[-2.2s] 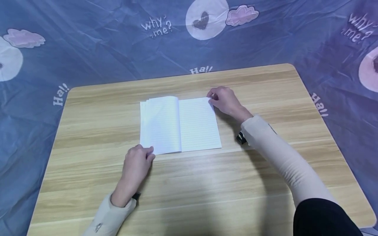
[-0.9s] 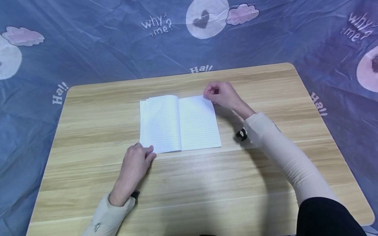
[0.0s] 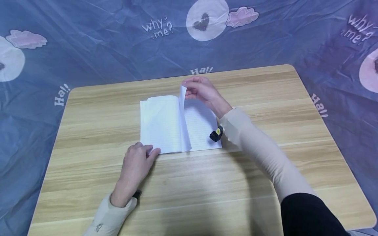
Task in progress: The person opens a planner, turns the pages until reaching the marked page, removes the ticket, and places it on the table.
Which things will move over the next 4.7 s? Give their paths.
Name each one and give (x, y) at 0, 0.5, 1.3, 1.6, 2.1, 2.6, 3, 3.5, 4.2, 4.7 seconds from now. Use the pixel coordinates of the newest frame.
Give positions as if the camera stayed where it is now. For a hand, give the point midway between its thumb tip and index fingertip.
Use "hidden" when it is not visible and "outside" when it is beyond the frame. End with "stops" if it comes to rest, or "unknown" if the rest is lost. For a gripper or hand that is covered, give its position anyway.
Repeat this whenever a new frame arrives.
left hand: (158, 150) (189, 144) (176, 143) (162, 145) (155, 150) (155, 150) (158, 151) (158, 151) (159, 148) (172, 138)
right hand: (186, 83) (186, 82) (190, 82) (198, 91) (209, 100) (210, 100) (210, 99) (209, 97) (191, 87) (189, 85)

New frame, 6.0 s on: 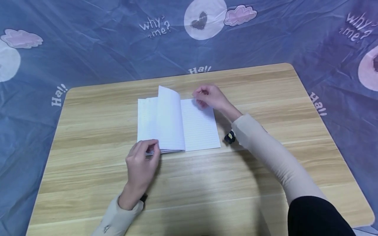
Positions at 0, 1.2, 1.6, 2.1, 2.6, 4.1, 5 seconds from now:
left hand: (158, 144) (152, 153) (152, 153) (152, 153) (153, 147) (155, 147) (149, 155)
right hand: (197, 94) (212, 98) (208, 96) (196, 89) (187, 84) (203, 94) (210, 98)

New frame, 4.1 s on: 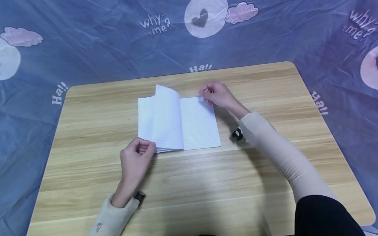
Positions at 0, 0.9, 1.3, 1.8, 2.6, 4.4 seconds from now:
left hand: (155, 145) (149, 153) stops
right hand: (204, 93) (210, 97) (210, 97) (207, 94) (188, 85) (205, 93)

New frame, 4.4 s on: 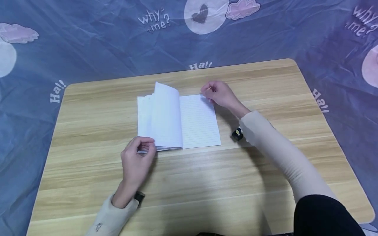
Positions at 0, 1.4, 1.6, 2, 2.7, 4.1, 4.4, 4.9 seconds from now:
right hand: (205, 91) (210, 95) (208, 94) (203, 91) (190, 83) (198, 78) (203, 87) (211, 92)

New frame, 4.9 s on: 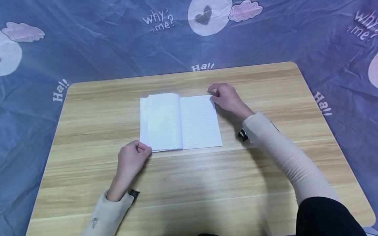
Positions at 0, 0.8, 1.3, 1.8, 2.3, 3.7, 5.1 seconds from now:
right hand: (214, 93) (213, 95) (212, 95) (203, 89) (191, 81) (210, 94) (212, 93)

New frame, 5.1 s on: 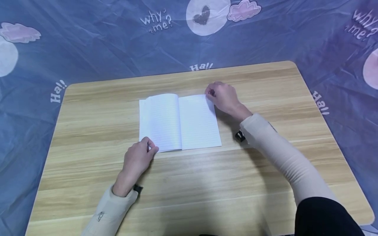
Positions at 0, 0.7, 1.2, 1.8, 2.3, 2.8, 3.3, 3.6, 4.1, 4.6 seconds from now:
left hand: (157, 149) (156, 148) (174, 137) (193, 136) (194, 134) (170, 134) (153, 140) (154, 146) stops
right hand: (210, 93) (196, 84) (191, 79) (191, 78) (190, 79) (199, 79) (211, 95) (211, 95) (207, 93) (193, 85)

